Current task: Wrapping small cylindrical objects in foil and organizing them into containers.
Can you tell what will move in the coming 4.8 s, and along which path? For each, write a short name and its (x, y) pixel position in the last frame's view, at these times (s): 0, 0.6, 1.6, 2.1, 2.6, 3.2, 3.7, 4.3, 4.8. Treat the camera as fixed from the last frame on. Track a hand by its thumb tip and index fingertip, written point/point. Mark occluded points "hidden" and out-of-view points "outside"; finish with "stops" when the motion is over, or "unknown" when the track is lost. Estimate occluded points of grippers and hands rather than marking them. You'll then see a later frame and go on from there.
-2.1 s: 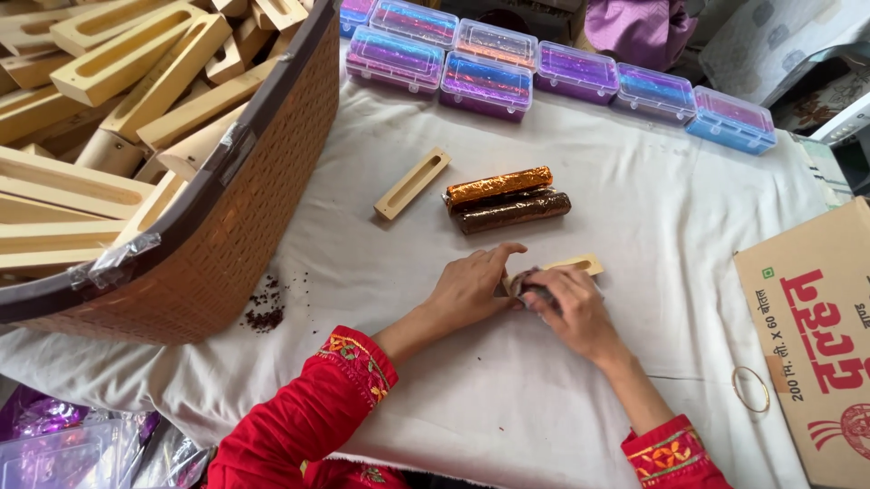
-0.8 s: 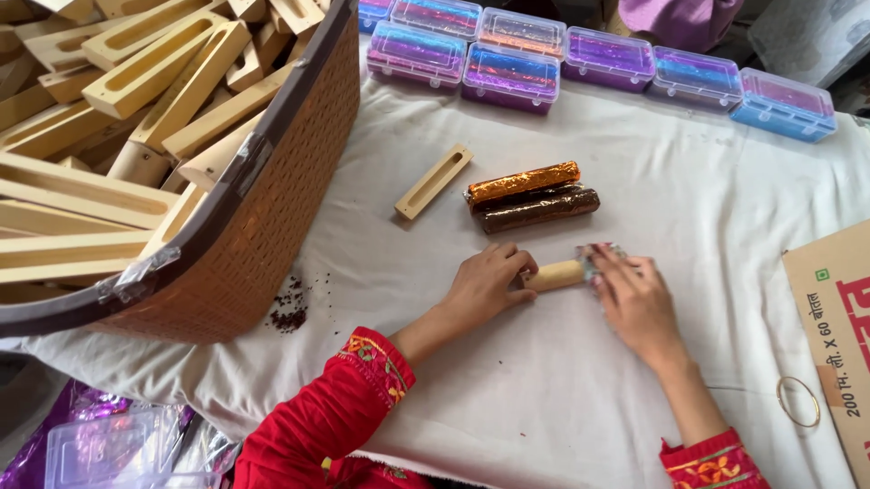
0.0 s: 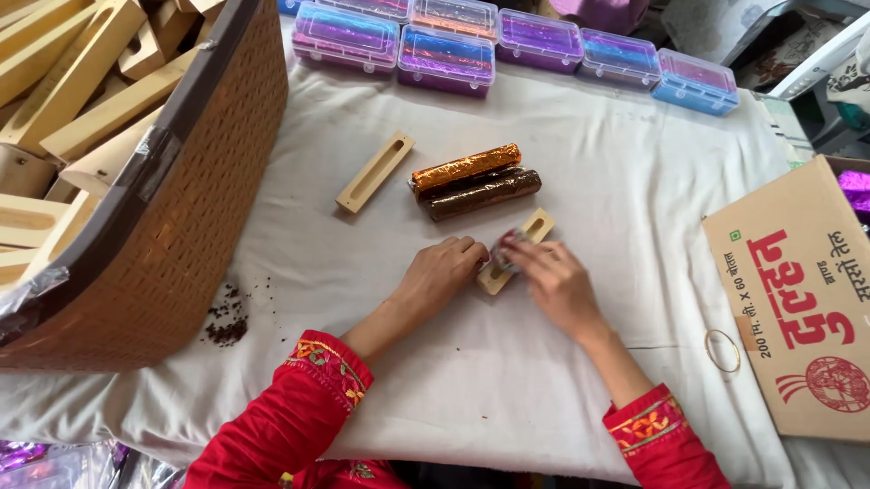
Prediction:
grooved wooden half-cylinder: (515, 251) (519, 257) (521, 249) (517, 246) (521, 241) (520, 250) (522, 250) (615, 177) (590, 201)
grooved wooden half-cylinder: (374, 173) (374, 173) (374, 173) (374, 173) (374, 173) (374, 173) (374, 173) (373, 166) (348, 153)
floral cloth: (508, 250) (512, 271) (514, 259) (499, 261) (503, 253) (507, 265) (515, 265) (632, 237) (626, 220)
left hand: (473, 267)/(478, 258) (485, 291)/(485, 261) (494, 276)/(484, 277) (491, 289)/(478, 252) (479, 261)/(481, 242) (482, 277)/(484, 237) (485, 270)/(484, 239) (384, 184)/(372, 154) (355, 177)/(321, 137)
right hand: (533, 269)/(513, 248) (526, 276)/(515, 262) (526, 264)/(517, 244) (515, 281)/(499, 257) (523, 273)/(505, 251) (523, 275)/(510, 252) (517, 275)/(509, 250) (637, 223)/(650, 206) (624, 223)/(625, 209)

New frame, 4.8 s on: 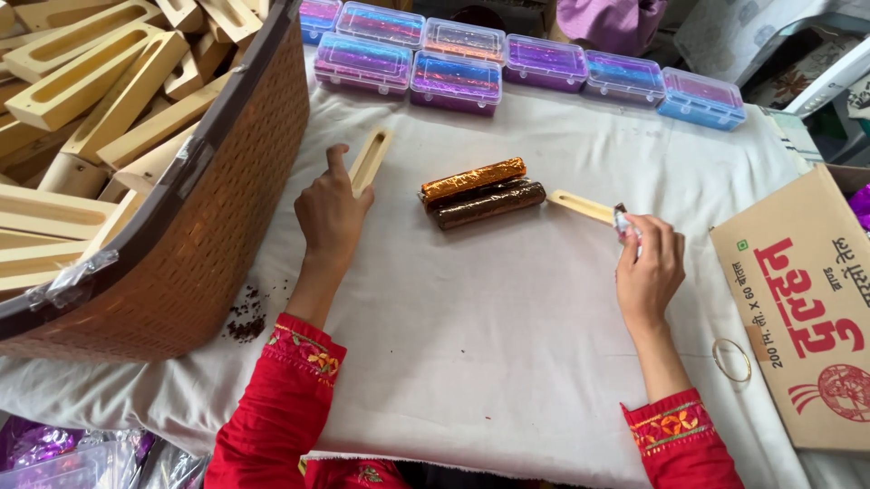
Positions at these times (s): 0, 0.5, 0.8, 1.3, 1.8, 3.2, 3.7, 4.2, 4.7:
grooved wooden half-cylinder: (590, 209) (628, 221) stops
grooved wooden half-cylinder: (364, 170) (530, 257) (517, 275) (538, 269) (534, 265) (539, 267) (539, 264) (531, 267) (531, 264)
floral cloth: (627, 228) (686, 241) (529, 259) (530, 276) (514, 275) (503, 267) (505, 268) (526, 266) (523, 262)
left hand: (370, 191)/(340, 154) (505, 284)/(499, 250) (500, 291)/(500, 249) (497, 294)/(507, 238) (503, 294)/(508, 237) (492, 291)/(498, 226) (501, 290)/(492, 228) (505, 292)/(494, 238) (505, 290)/(494, 237)
right hand: (625, 232)/(625, 218) (708, 235)/(720, 228) (557, 267)/(551, 254) (518, 293)/(512, 279) (519, 291)/(508, 277) (519, 284)/(504, 265) (514, 294)/(501, 265) (541, 276)/(527, 260) (544, 274)/(527, 241)

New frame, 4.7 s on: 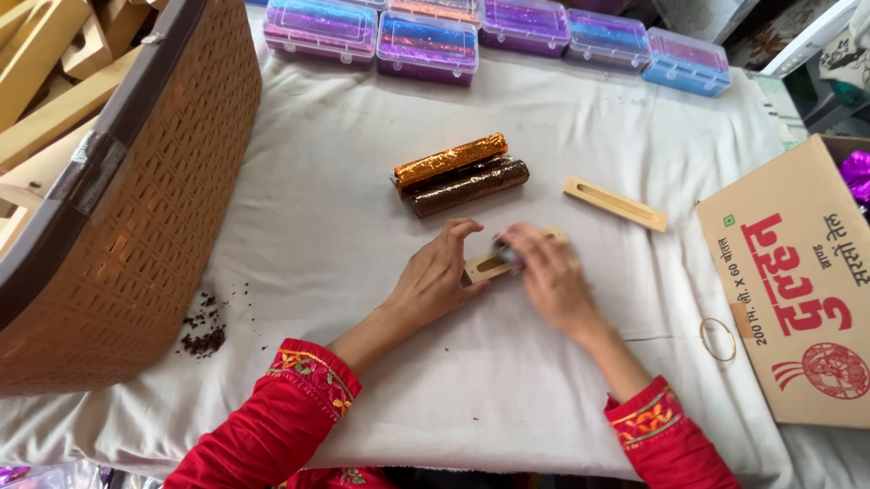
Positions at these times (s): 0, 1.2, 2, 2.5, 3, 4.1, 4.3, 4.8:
floral cloth: (506, 253) (489, 267) (544, 235) (540, 236) (512, 235) (483, 261) (518, 245) (527, 253)
left hand: (486, 283)/(474, 228) (484, 283)/(475, 226) (486, 282)/(475, 226) (477, 258)/(473, 254) (477, 277)/(467, 250) (476, 280)/(475, 235) (477, 278)/(471, 244) (481, 283)/(482, 254)
right hand: (527, 265)/(510, 230) (500, 274)/(492, 229) (550, 253)/(533, 239) (551, 259)/(536, 246) (527, 268)/(503, 239) (486, 289)/(482, 269) (532, 264)/(520, 250) (534, 253)/(522, 237)

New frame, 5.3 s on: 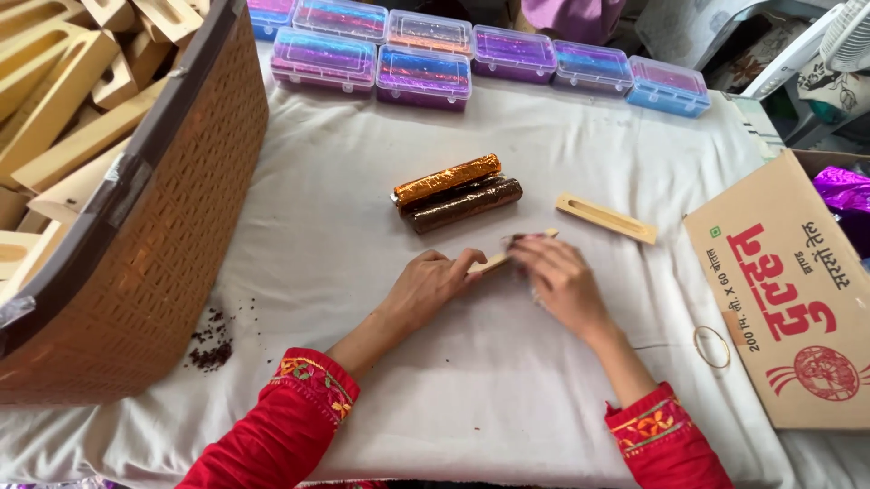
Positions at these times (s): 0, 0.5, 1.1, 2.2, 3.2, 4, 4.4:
floral cloth: (518, 250) (512, 258) (558, 278) (563, 284) (519, 275) (517, 239) (549, 263)
right hand: (531, 269)/(515, 252) (523, 265)/(510, 243) (550, 258)/(531, 245) (551, 265)/(530, 249) (514, 277)/(504, 259) (523, 267)/(509, 244) (545, 257)/(530, 241)

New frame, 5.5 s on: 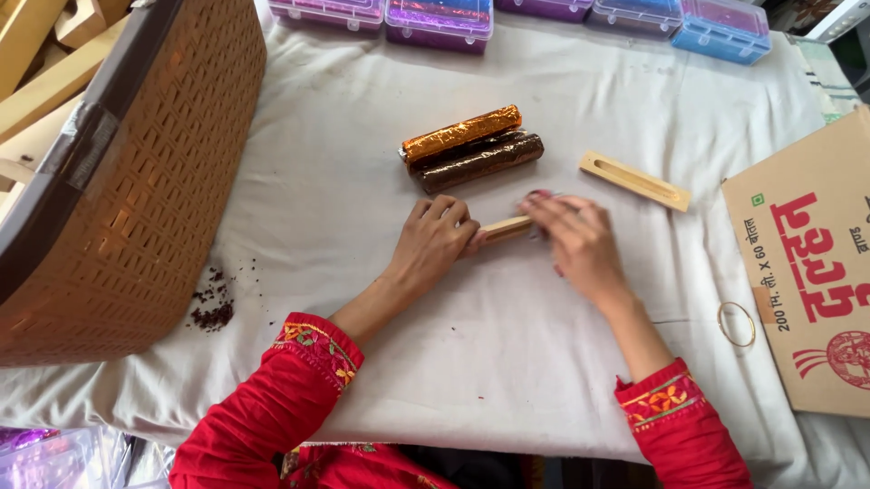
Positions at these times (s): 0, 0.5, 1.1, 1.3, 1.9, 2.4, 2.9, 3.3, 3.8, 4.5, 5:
grooved wooden half-cylinder: (633, 181) (633, 181) (633, 181) (633, 181) (633, 181) (627, 181) (512, 231) (512, 231) (519, 231) (516, 232) (512, 230)
grooved wooden half-cylinder: (519, 225) (523, 221) (510, 219) (527, 218) (525, 211) (529, 197) (534, 196) (524, 205) (523, 214) (516, 218) (512, 216)
floral cloth: (538, 209) (515, 219) (527, 208) (597, 195) (743, 246) stops
left hand: (482, 232)/(466, 233) (490, 255)/(480, 217) (484, 246)/(481, 217) (483, 241)/(482, 211) (482, 233)/(480, 198) (485, 217)/(485, 179) (480, 217)/(479, 181) (468, 202)/(463, 198) (480, 240)/(476, 209) (466, 238)/(462, 205) (467, 238)/(461, 202)
right hand: (554, 227)/(524, 204) (535, 236)/(522, 224) (549, 224)/(530, 216) (618, 203)/(605, 190) (639, 191)/(673, 152) (624, 201)/(641, 169) (603, 200)/(620, 180) (572, 213)/(578, 185) (565, 211)/(567, 187) (544, 235)/(551, 202) (544, 237)/(550, 201)

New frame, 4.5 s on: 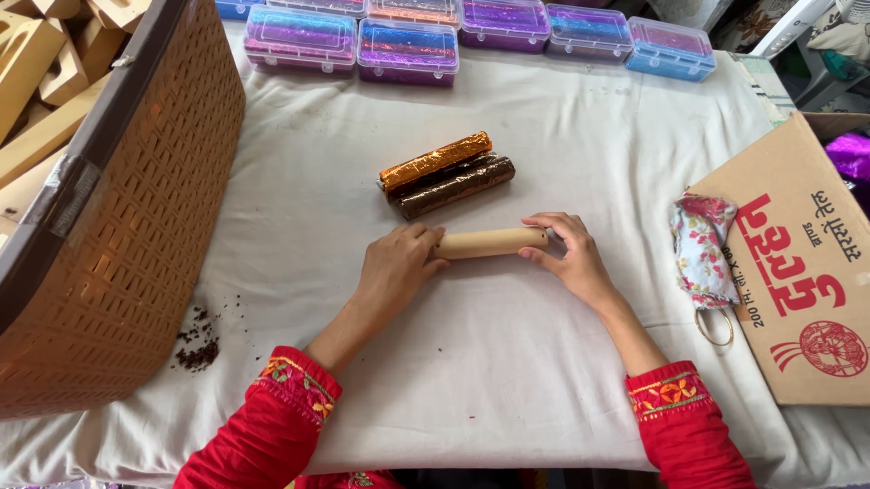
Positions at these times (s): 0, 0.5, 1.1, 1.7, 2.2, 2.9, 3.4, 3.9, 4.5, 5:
grooved wooden half-cylinder: (492, 254) (488, 252) (488, 253) hidden hidden hidden hidden hidden (464, 167) (476, 153)
grooved wooden half-cylinder: (492, 240) (488, 239) (488, 241) (492, 238) (490, 235) (489, 235) (489, 235) (487, 227) (453, 157) (464, 143)
purple foil sheet: (848, 155) (848, 155) (848, 155) (848, 155) (848, 155) (848, 155) outside outside (466, 252) (449, 268)
left hand: (446, 264)/(440, 233) (446, 263)/(438, 230) (445, 266)/(441, 222) (459, 266)/(452, 228) (454, 259)/(449, 224) (454, 259)/(447, 226) (454, 258)/(446, 226) (455, 248)/(448, 217) (421, 204)/(413, 183) (424, 198)/(424, 176)
right hand: (520, 255)/(524, 223) (520, 257)/(523, 222) (521, 260)/(523, 222) (542, 234)/(553, 205) outside outside outside outside (462, 285)/(456, 268) (467, 280)/(473, 234)

